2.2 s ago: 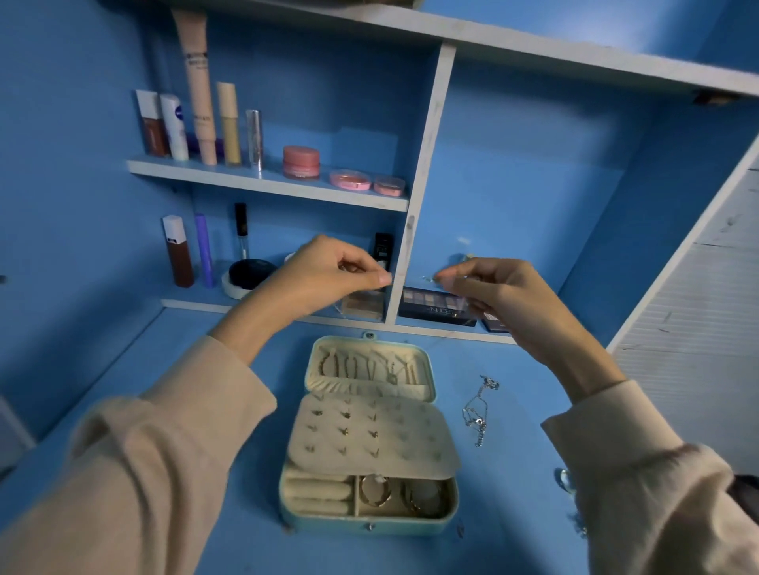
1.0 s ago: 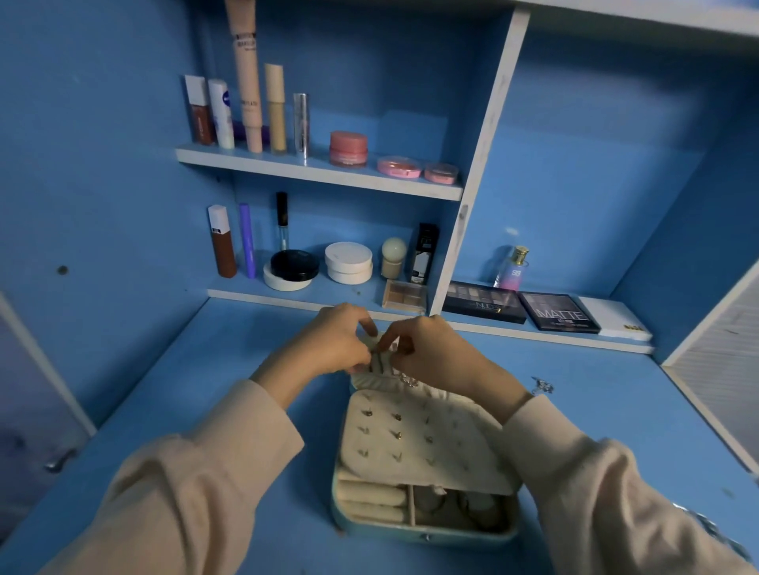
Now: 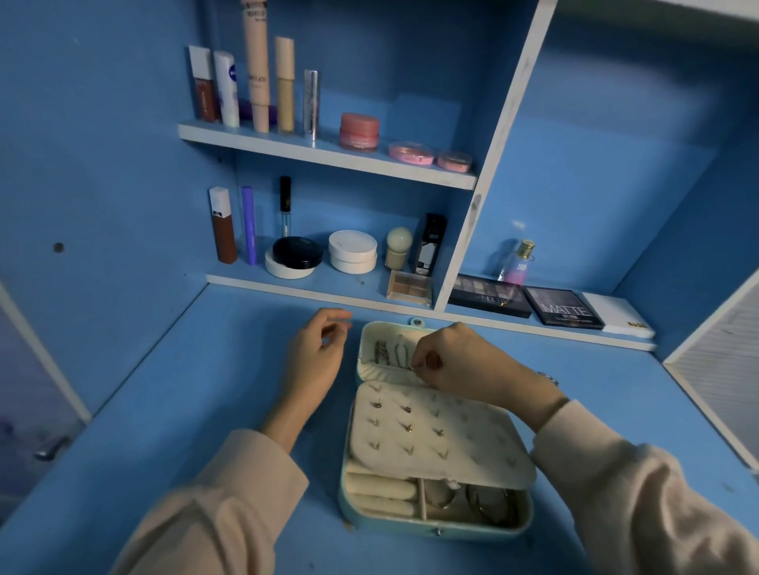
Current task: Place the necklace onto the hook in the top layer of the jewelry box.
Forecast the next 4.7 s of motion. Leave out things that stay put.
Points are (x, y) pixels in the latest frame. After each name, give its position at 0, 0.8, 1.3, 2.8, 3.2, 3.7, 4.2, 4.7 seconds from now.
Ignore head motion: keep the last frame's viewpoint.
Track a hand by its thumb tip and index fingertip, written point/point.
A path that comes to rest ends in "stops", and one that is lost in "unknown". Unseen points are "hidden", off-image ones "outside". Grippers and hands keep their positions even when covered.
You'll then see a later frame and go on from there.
thin beaded chain necklace: (403, 354) (398, 354) (401, 341) (401, 344) (401, 342) stops
left hand: (340, 326)/(354, 317) (354, 330)/(354, 340) (365, 326)/(370, 317) (365, 324)/(365, 302) stops
right hand: (420, 364)/(408, 366) (404, 353)/(394, 355) (401, 363)/(398, 355) (398, 361)/(382, 338) (367, 353)/(351, 335) (383, 340)/(387, 343) (411, 327)/(402, 332) (412, 351)/(405, 347)

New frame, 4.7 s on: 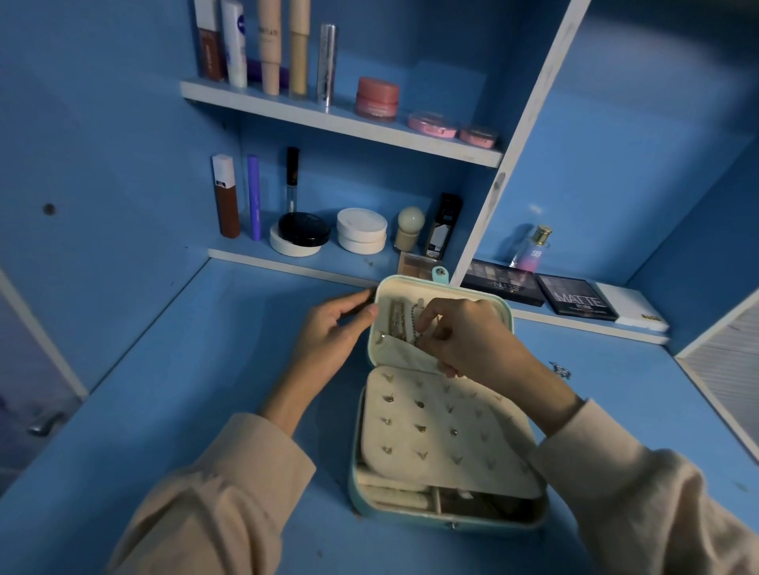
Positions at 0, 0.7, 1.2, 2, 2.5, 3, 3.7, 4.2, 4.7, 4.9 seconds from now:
thin beaded chain necklace: (414, 321) (411, 327) (408, 332) (411, 335) stops
silver pendant necklace: (560, 372) (560, 372) (560, 372) (560, 372) (560, 372) (551, 399) (564, 392) (591, 346) (625, 332) (632, 298)
left hand: (378, 305)/(379, 281) (380, 305)/(386, 284) (380, 304)/(384, 282) (376, 306)/(379, 283) (373, 309)/(378, 287) (371, 312)/(381, 306) (370, 318)/(374, 306) (596, 324)/(594, 324) (591, 324)/(587, 325) (577, 318)/(582, 336)
right hand: (425, 336)/(418, 332) (392, 323)/(392, 313) (383, 326)/(380, 322) (418, 329)/(387, 329) (511, 321)/(490, 318) (567, 373)/(556, 363) (592, 339)/(578, 336) (623, 286)/(609, 267) (666, 268)/(661, 243) (676, 260)/(674, 236)

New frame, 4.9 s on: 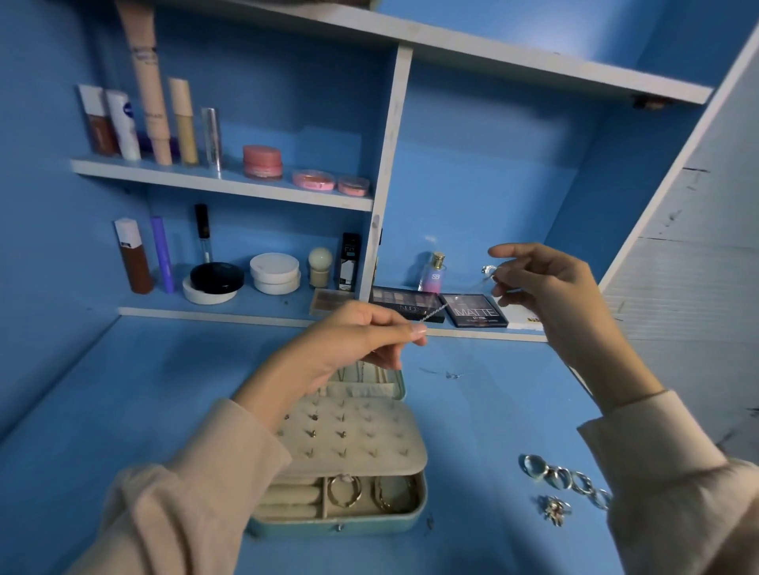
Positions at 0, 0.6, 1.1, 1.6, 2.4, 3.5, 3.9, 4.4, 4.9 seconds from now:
silver pendant necklace: (451, 308) (388, 316) (317, 345) (321, 343) (325, 368) (327, 369) (325, 368) (324, 364) (327, 361)
left hand: (424, 329)/(428, 344) (325, 310)/(333, 314) (331, 283)/(334, 286) (316, 330)/(319, 333) (297, 367)/(306, 354) (290, 356)/(280, 347) (287, 352)/(283, 350) (285, 343)/(298, 332) (283, 340)/(296, 324)
right hand: (498, 274)/(490, 256) (480, 311)/(471, 297) (358, 360)/(344, 346) (350, 329)/(341, 329) (343, 365)/(325, 370) (337, 367)/(326, 359) (334, 360)/(334, 365) (328, 373)/(327, 369) (333, 373)/(322, 362)

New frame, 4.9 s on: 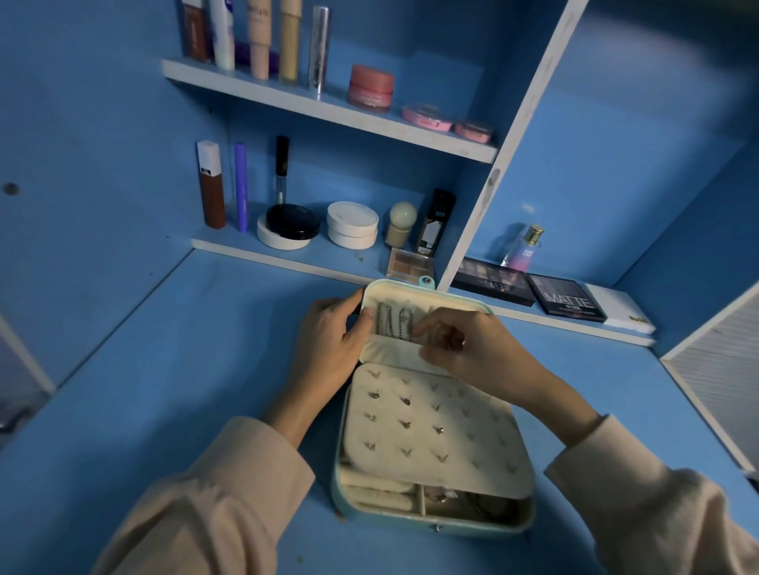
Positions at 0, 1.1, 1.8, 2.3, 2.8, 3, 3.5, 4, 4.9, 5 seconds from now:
mint green jewelry box: (434, 418) (433, 413) (438, 409) (446, 407) (449, 410) (450, 409) (449, 410) (449, 408) (437, 414) (435, 414)
silver pendant necklace: (417, 332) (477, 325) stops
left hand: (372, 302)/(380, 285) (373, 305)/(381, 279) (384, 294)/(383, 269) (400, 283)/(387, 264) (393, 276)/(387, 266) (401, 280)/(394, 263) (430, 302)/(410, 262) (427, 284)/(406, 267) (371, 290)/(373, 275) (365, 296)/(372, 284)
right hand: (422, 347)/(409, 332) (478, 304)/(479, 282) (481, 297)/(482, 288) (477, 312)/(481, 278) (478, 309)/(489, 284) (481, 298)/(495, 285) (469, 313)/(471, 277) (452, 293)/(469, 277) (486, 339)/(491, 310) (507, 384)/(489, 342)

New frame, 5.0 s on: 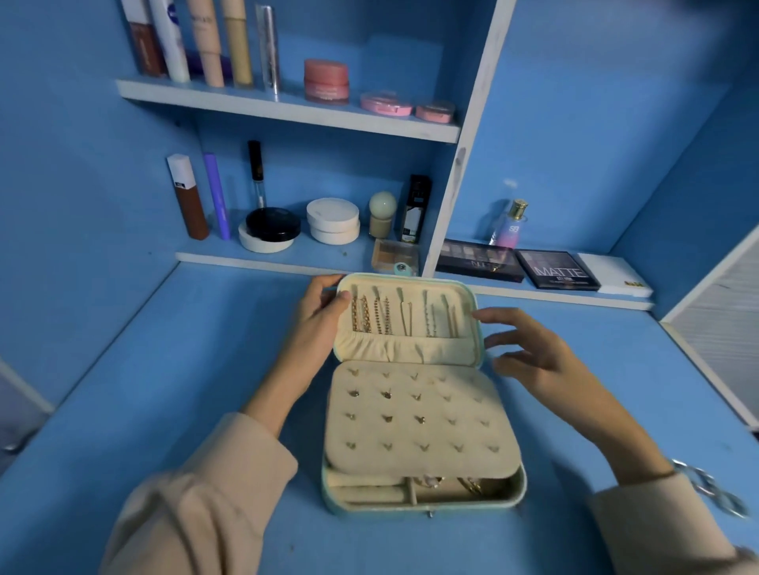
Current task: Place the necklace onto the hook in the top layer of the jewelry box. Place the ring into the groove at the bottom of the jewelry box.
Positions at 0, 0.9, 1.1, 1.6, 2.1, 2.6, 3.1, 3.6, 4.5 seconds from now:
silver ring with round dark stone: (641, 456) (641, 456) (641, 456) (641, 456) (641, 456) (641, 456) (641, 456) (624, 443) (476, 335)
silver ring with small black stone: (674, 473) (674, 473) (674, 473) (674, 473) (674, 473) (674, 473) (674, 473) (650, 468) (469, 373)
left hand: (346, 290)/(352, 278) (340, 299)/(337, 278) (323, 297)/(334, 282) (341, 303)/(347, 282) (343, 316)/(339, 283) (340, 316)/(343, 278) (340, 315)/(338, 279) (334, 314)/(334, 279) (436, 368)/(440, 331)
right hand: (491, 363)/(470, 324) (497, 377)/(497, 362) (493, 348)/(490, 341) (470, 331)/(471, 333) (466, 336)/(477, 327) (472, 331)/(475, 325) (653, 460)/(641, 439) (627, 445)/(616, 434) (470, 354)/(471, 335)

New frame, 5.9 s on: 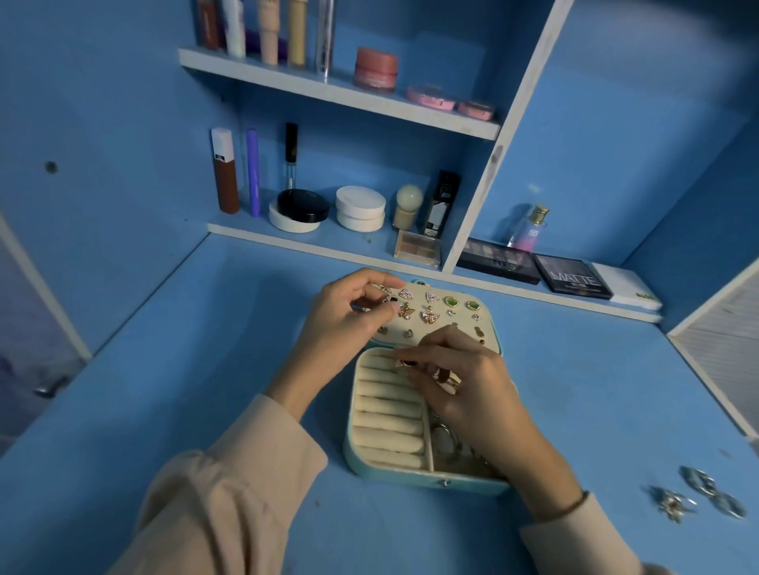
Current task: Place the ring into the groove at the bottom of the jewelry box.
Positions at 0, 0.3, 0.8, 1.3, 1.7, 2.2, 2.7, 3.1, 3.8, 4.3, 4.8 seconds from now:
silver ring with round dark stone: (406, 363) (402, 370) (405, 370) (407, 368) (409, 368) (411, 366) (435, 348) (433, 351) (404, 362) (390, 368) (394, 365)
silver ring with small black stone: (389, 301) (387, 295) (382, 305) (389, 358) (397, 359) (401, 372) (400, 375) (399, 383) stops
left hand: (400, 305)/(409, 286) (399, 302)/(408, 283) (386, 308)/(400, 282) (387, 357)/(414, 319) (398, 366)/(411, 315) (397, 378)/(412, 330) (401, 374)/(405, 364) (400, 383)/(402, 373) (399, 389)/(404, 382) (396, 389)/(403, 387) (397, 386)/(404, 376)
right hand: (408, 367)/(393, 351) (407, 373)/(393, 362) (410, 374)/(388, 352) (417, 369)/(401, 328) (401, 376)/(396, 344) (411, 371)/(398, 355) (441, 341)/(429, 330) (440, 343)/(428, 332) (413, 362)/(404, 348) (405, 375)/(393, 369) (422, 358)/(399, 336)

